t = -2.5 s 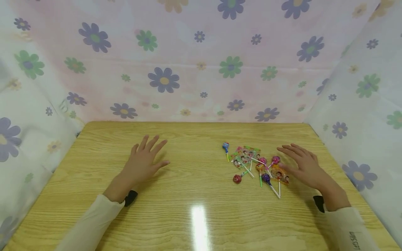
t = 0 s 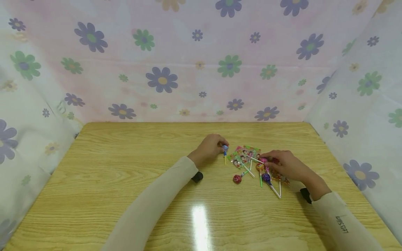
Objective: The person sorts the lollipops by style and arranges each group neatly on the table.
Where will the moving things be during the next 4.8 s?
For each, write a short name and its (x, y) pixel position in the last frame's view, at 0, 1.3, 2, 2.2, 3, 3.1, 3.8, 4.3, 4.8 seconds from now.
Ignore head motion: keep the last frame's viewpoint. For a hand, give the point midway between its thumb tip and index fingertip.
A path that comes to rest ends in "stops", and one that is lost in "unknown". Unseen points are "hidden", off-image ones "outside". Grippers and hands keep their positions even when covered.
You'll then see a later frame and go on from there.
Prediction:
blue lollipop with yellow stick: (225, 151) (180, 146) (154, 153) stops
pink lollipop with white stick: (264, 162) (264, 162) (264, 162) (264, 162) (264, 163) (265, 162) (268, 157) (260, 154) (246, 154)
left hand: (231, 148) (184, 143) (158, 150) stops
right hand: (266, 161) (267, 162) (267, 162) (266, 161) (267, 162) (267, 161) (269, 156) (262, 153) (248, 151)

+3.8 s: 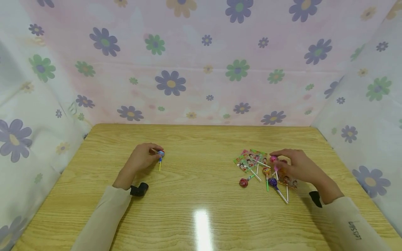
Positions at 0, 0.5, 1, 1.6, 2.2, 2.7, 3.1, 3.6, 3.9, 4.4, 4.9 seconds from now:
pink lollipop with white stick: (274, 161) (267, 158) (253, 157) (241, 157) (233, 158) (224, 157) (216, 157) (206, 156) (199, 156) (192, 155) (182, 154)
right hand: (276, 159) (269, 156) (255, 154) (243, 156) (235, 156) (226, 155) (218, 156) (208, 155) (202, 155) (194, 153) (183, 153)

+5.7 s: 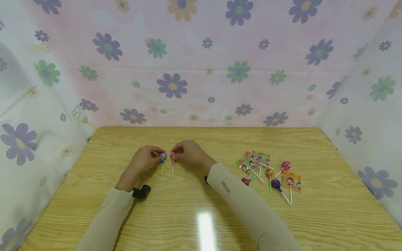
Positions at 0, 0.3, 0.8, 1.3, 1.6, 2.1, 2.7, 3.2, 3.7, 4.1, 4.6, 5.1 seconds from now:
right hand: (175, 156) (175, 156) (178, 154) (175, 156) (176, 155) (178, 157) (188, 155) (239, 164) (276, 175) (280, 182) stops

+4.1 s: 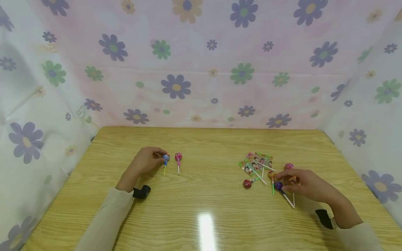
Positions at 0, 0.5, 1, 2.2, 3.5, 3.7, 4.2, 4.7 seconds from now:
dark purple lollipop: (280, 188) (280, 187) (280, 187) (267, 179) (227, 167) (221, 167) (210, 165) (200, 161)
right hand: (283, 184) (282, 186) (282, 187) (270, 177) (230, 165) (224, 164) (213, 162) (202, 159)

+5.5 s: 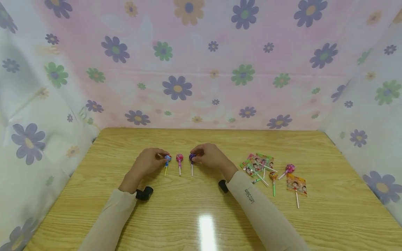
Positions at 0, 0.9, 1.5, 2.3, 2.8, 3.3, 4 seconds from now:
right hand: (195, 157) (193, 156) (198, 154) (249, 158) (285, 160) (294, 165) (293, 168)

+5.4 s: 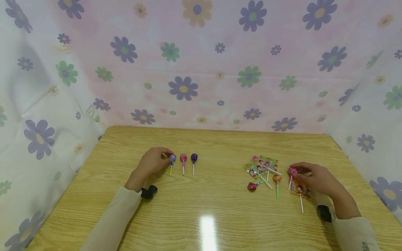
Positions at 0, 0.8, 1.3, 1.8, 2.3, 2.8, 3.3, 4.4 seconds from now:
bright pink patterned lollipop: (292, 174) (295, 171) (295, 169) (291, 164) (282, 163) (273, 161) (263, 159) (238, 156)
right hand: (295, 171) (298, 169) (299, 167) (294, 162) (286, 160) (277, 157) (266, 156) (241, 153)

